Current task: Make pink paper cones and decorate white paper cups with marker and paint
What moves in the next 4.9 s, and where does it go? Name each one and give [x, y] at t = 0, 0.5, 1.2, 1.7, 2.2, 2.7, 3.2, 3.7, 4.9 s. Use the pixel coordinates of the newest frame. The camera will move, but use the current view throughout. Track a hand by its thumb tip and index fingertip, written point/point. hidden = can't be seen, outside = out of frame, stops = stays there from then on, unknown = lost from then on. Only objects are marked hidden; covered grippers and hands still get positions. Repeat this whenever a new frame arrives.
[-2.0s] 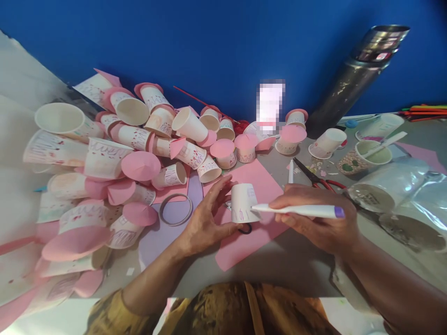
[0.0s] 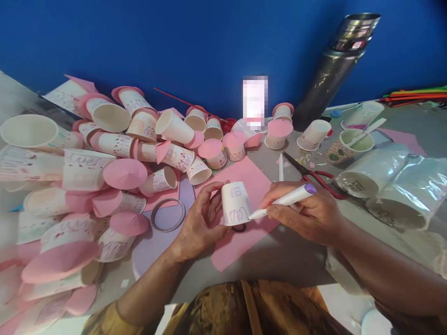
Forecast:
white paper cup with purple drawings: [236, 203] [237, 204] [245, 205] [248, 195] [252, 208] [255, 196] [238, 196] [242, 203] [231, 196]
white marker with purple end: [283, 201] [284, 197] [257, 188] [265, 180] [261, 189] [265, 179] [297, 190] [281, 206] [286, 176]
left hand: [235, 228]/[224, 188] [236, 231]/[226, 188] [242, 235]/[223, 182] [236, 235]/[222, 185] [244, 234]/[226, 184] [238, 233]/[225, 185] [226, 215]/[216, 180] [236, 221]/[224, 184] [227, 203]/[216, 174]
right hand: [266, 207]/[262, 211] [268, 202]/[263, 206] [249, 230]/[240, 186] [252, 219]/[249, 173] [250, 224]/[238, 186] [254, 221]/[248, 173] [267, 196]/[261, 193] [254, 211]/[247, 211] [302, 172]/[284, 170]

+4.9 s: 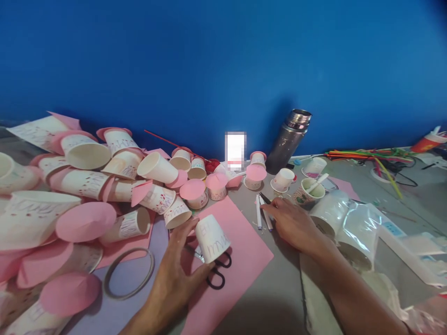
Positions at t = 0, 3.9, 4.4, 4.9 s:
white paper cup with purple drawings: [212, 238] [243, 225] stops

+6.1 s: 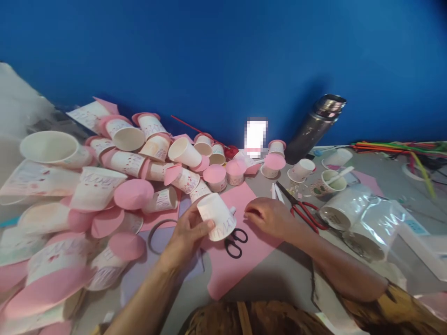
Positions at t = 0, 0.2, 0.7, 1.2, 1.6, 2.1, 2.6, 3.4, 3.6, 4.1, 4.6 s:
white paper cup with purple drawings: [217, 217] [227, 215] [246, 232] [245, 226] [252, 225] [250, 226] [227, 202] [231, 202] [235, 202] [229, 206] [232, 209]
long red paintbrush: [197, 131] [197, 131] [197, 131] [197, 131] [196, 131] [216, 124] [314, 126] [301, 160] [304, 159] [309, 156] [312, 157]
left hand: [217, 220]/[216, 199] [236, 222]/[228, 197] [241, 222]/[248, 217] [233, 219]/[245, 217] [236, 223]/[246, 218] [236, 224]/[245, 217] [215, 190]/[229, 192] [222, 197]/[224, 189] [219, 198]/[226, 188] [215, 202]/[230, 190] [216, 198]/[229, 192]
right hand: [247, 213]/[247, 216] [255, 202]/[254, 206] [269, 187]/[268, 192] [245, 162]/[248, 171] [186, 135]/[188, 126] [212, 130]/[218, 130] [298, 117]/[296, 132] [282, 160]/[283, 165] [292, 155]/[291, 162] stops

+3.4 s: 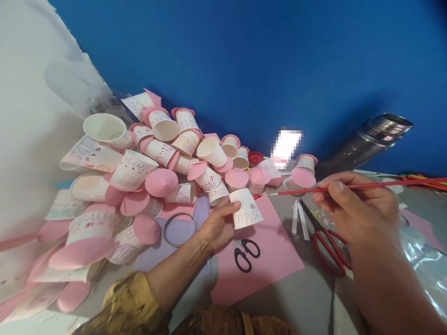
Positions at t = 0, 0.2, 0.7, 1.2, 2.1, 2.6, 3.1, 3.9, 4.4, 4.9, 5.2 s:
white paper cup with purple drawings: [245, 208] [249, 210] [244, 212] [248, 216] [242, 220] [248, 224] [246, 224] stops
long red paintbrush: [351, 187] [357, 186] [367, 185] [374, 186] [343, 210] [342, 216] [348, 222] [347, 224] [350, 225] [348, 226] [346, 215]
left hand: [242, 204]/[244, 196] [239, 204]/[246, 194] [234, 207]/[251, 198] [235, 203]/[249, 199] [232, 206]/[248, 202] [236, 215]/[253, 208] stops
right hand: [324, 181]/[322, 186] [340, 179]/[335, 185] [342, 179]/[335, 183] [338, 180]/[336, 186] [327, 203]/[324, 208] [319, 210]/[319, 212] [319, 216]/[319, 217] [315, 220]/[315, 221] [318, 221]/[317, 221] [313, 221]/[313, 222] [325, 208]/[324, 215]

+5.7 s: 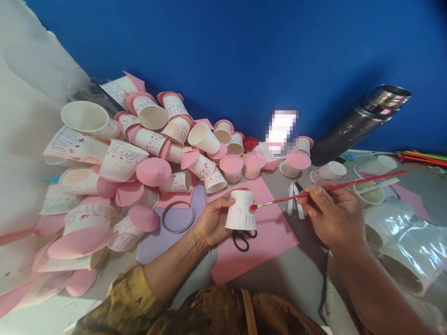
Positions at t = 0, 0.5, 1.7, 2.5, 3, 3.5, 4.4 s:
white paper cup with purple drawings: [241, 210] [240, 211] [239, 212] [238, 207] [234, 197] [236, 201] [237, 203]
long red paintbrush: [328, 189] [354, 173] [270, 118] [306, 105] [318, 168] [321, 190] [325, 190]
left hand: [234, 202]/[248, 192] [236, 203]/[247, 192] [235, 202]/[243, 195] [232, 196]/[244, 194] [225, 190]/[236, 183] [228, 193]/[236, 187] [229, 196]/[239, 190]
right hand: [310, 184]/[308, 195] [328, 165]/[327, 179] [260, 126]/[258, 131] [288, 103]/[286, 118] [311, 162]/[305, 170] [302, 188]/[299, 190] [303, 189]/[301, 192]

